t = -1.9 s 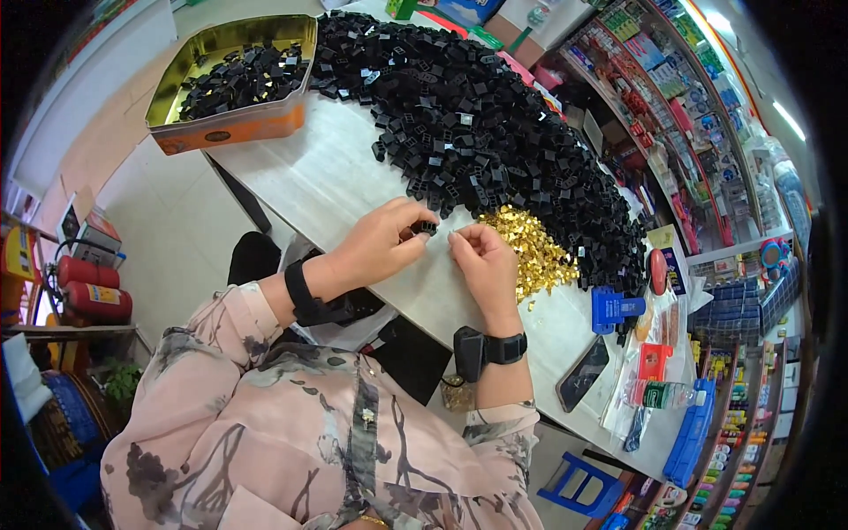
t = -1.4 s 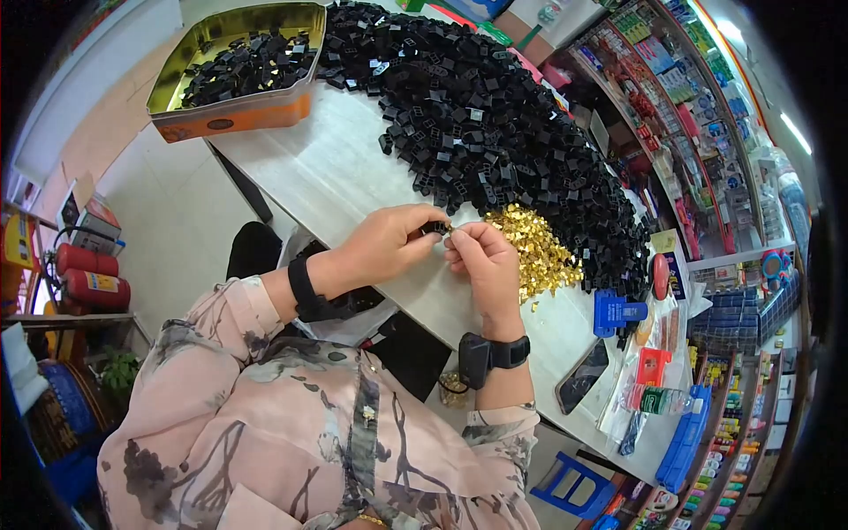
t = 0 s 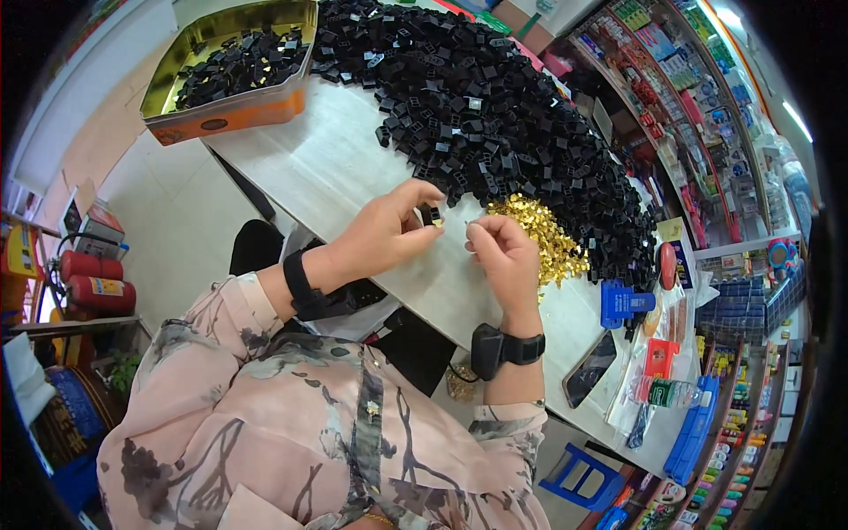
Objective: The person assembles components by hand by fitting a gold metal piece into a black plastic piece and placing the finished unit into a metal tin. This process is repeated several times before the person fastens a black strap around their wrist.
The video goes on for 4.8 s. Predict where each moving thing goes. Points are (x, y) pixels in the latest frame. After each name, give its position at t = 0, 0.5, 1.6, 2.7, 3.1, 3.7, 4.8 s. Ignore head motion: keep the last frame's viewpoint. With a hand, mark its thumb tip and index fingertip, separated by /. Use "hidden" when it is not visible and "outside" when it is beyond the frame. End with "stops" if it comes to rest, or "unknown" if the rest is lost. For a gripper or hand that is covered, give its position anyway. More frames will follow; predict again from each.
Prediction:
black plastic piece: (428, 213) (438, 228) hidden hidden hidden hidden hidden
gold metal piece: hidden hidden hidden (452, 237) (446, 231) (437, 221) (433, 214)
left hand: (435, 226)/(440, 206) (431, 239)/(449, 220) (413, 167)/(411, 168) (436, 241)/(444, 225) (435, 244)/(446, 228) (442, 233)/(439, 214) (439, 231)/(440, 215)
right hand: (472, 231)/(472, 227) (468, 230)/(464, 231) (498, 229)/(497, 225) (460, 238)/(457, 232) (453, 241)/(453, 245) (494, 233)/(501, 225) (474, 232)/(481, 227)

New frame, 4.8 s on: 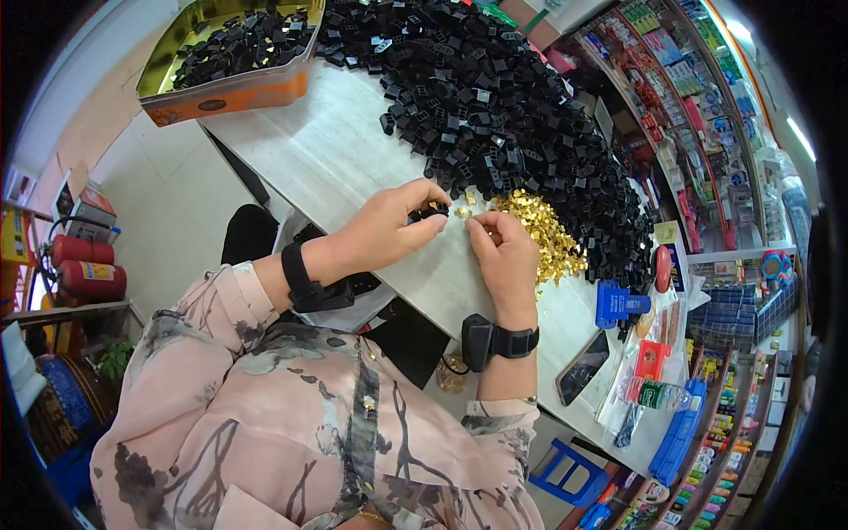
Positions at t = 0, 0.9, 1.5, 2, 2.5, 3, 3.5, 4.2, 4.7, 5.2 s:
gold metal piece: hidden hidden (466, 232) (468, 218) (450, 229) (456, 215) hidden hidden hidden hidden
left hand: (441, 223)/(442, 207) (443, 227)/(446, 210) (440, 229)/(444, 211) (443, 228)/(447, 210) (439, 235)/(454, 218) (441, 225)/(455, 213) (435, 179)/(429, 181) (440, 192)/(446, 178) (453, 229)/(462, 214) (452, 229)/(458, 213)
right hand: (474, 226)/(482, 221) (482, 242)/(483, 232) (479, 244)/(478, 232) (476, 225)/(472, 222) (459, 230)/(455, 235) (464, 219)/(458, 225) (457, 225)/(463, 220) (465, 230)/(468, 226) (475, 222)/(474, 221) (471, 220)/(468, 226)

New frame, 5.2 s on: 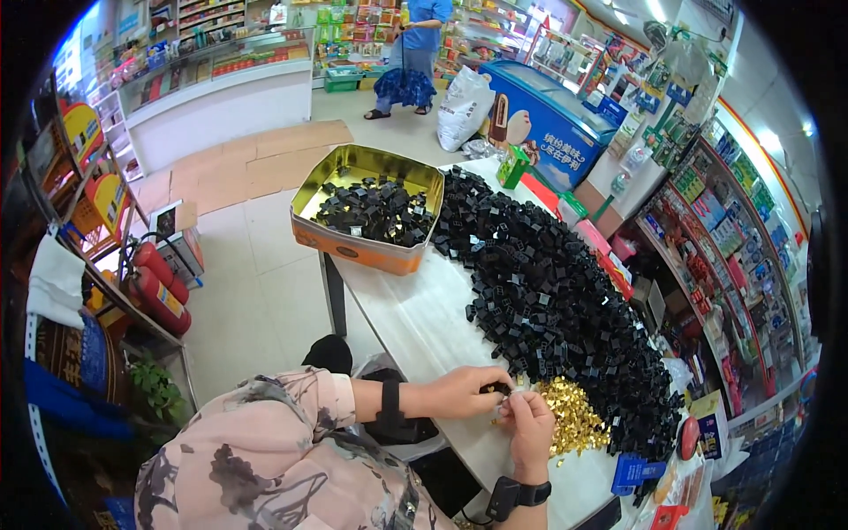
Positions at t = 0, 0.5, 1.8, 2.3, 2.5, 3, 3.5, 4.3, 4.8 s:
left hand: (501, 400)/(508, 390) (496, 409)/(505, 399) (506, 387)/(513, 374) (493, 395)/(503, 387) (498, 399)/(508, 391) (492, 402)/(506, 393) (508, 370)/(509, 366) (515, 385)/(520, 372) (519, 388)/(525, 379)
right hand: (517, 396)/(514, 400) (509, 402)/(508, 409) (518, 411)/(522, 410) (517, 394)/(516, 384) (519, 401)/(517, 393) (510, 403)/(507, 405) (517, 389)/(521, 387) (545, 386)/(540, 387) (539, 389)/(532, 391)

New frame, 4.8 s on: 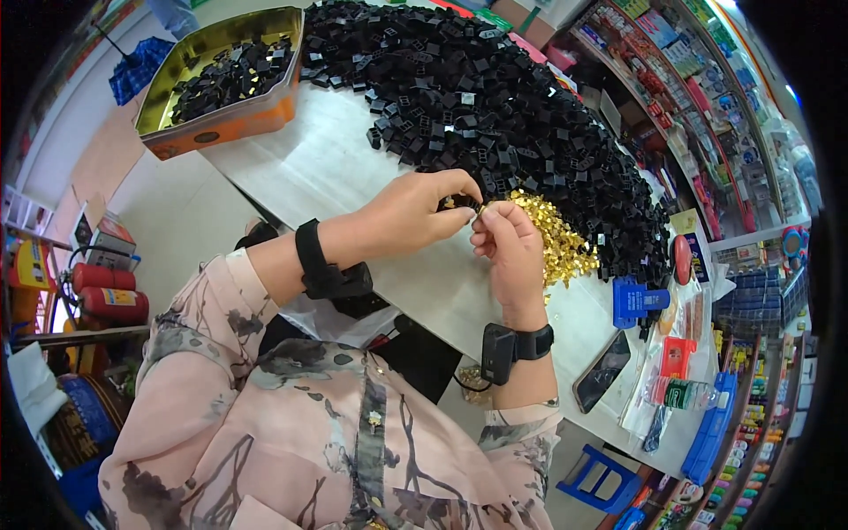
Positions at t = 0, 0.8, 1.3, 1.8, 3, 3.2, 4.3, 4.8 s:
black plastic piece: (461, 201) (439, 180) (436, 167) hidden hidden hidden hidden hidden
left hand: (465, 215)/(471, 203) (449, 198)/(453, 191) (448, 171)/(446, 172) (456, 147)/(466, 151) (468, 223)/(480, 204) (468, 227)/(483, 210) (496, 88)/(508, 91) (496, 101)/(503, 103)
right hand: (493, 211)/(484, 216) (468, 219)/(472, 212) (463, 226)/(472, 221) (463, 226)/(460, 223) (489, 211)/(482, 221) (491, 217)/(482, 225) (446, 236)/(442, 223) (421, 257)/(429, 238)

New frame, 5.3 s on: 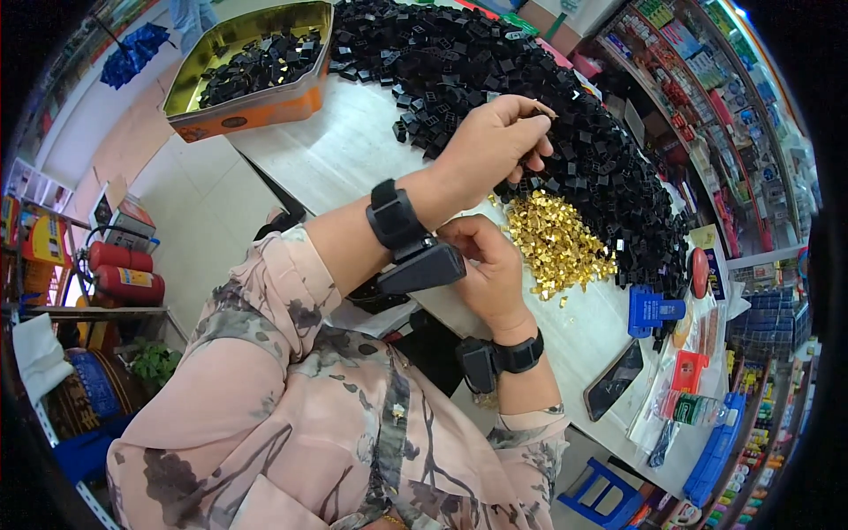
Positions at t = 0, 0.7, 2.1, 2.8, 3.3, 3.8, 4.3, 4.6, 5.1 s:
black plastic piece: (541, 115) (462, 186) hidden hidden hidden hidden hidden hidden hidden
left hand: (546, 124)/(550, 119) (463, 187)/(467, 183) (293, 26)/(289, 9) (472, 202)/(486, 181) (495, 196)/(500, 188) (489, 196)/(495, 189) (488, 191)/(500, 177) (488, 202)/(500, 191) (495, 187)/(507, 177)
right hand: (441, 246)/(448, 232) (495, 222)/(506, 209) (505, 191)/(501, 192) (518, 193)/(513, 189) (518, 194)/(511, 186) (520, 193)/(513, 191) (518, 193)/(509, 198) (512, 194)/(506, 200) (524, 205)/(519, 207)

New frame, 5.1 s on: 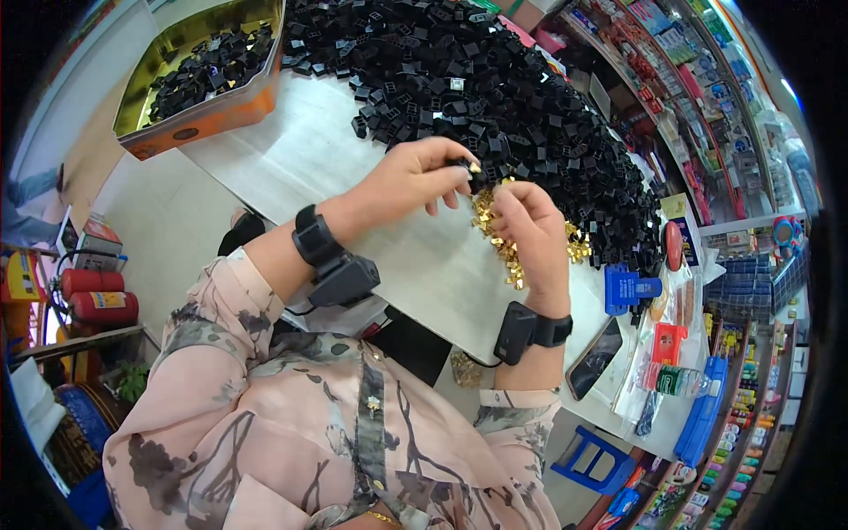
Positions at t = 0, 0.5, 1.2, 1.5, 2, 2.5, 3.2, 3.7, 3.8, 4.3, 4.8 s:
black plastic piece: (464, 166) (455, 163) (457, 187) (466, 188) (457, 193) hidden hidden hidden hidden hidden hidden
gold metal piece: hidden hidden hidden hidden hidden hidden hidden (472, 185) (470, 184) (484, 186) (489, 200)
left hand: (466, 181)/(477, 169) (464, 169)/(464, 167) (461, 198)/(469, 190) (464, 198)/(474, 189) (462, 205)/(472, 196) (460, 155)/(460, 149) (452, 163)/(448, 141) (468, 177)/(475, 175) (466, 177)/(472, 173) (471, 192)/(473, 183) (471, 206)/(483, 188)
right hand: (495, 197)/(490, 199) (486, 215)/(491, 210) (488, 195)/(483, 196) (488, 193)/(481, 196) (476, 199)/(474, 206) (470, 209)/(474, 205) (489, 191)/(485, 187) (477, 192)/(475, 186) (473, 194)/(471, 188) (497, 190)/(493, 191) (499, 208)/(493, 212)

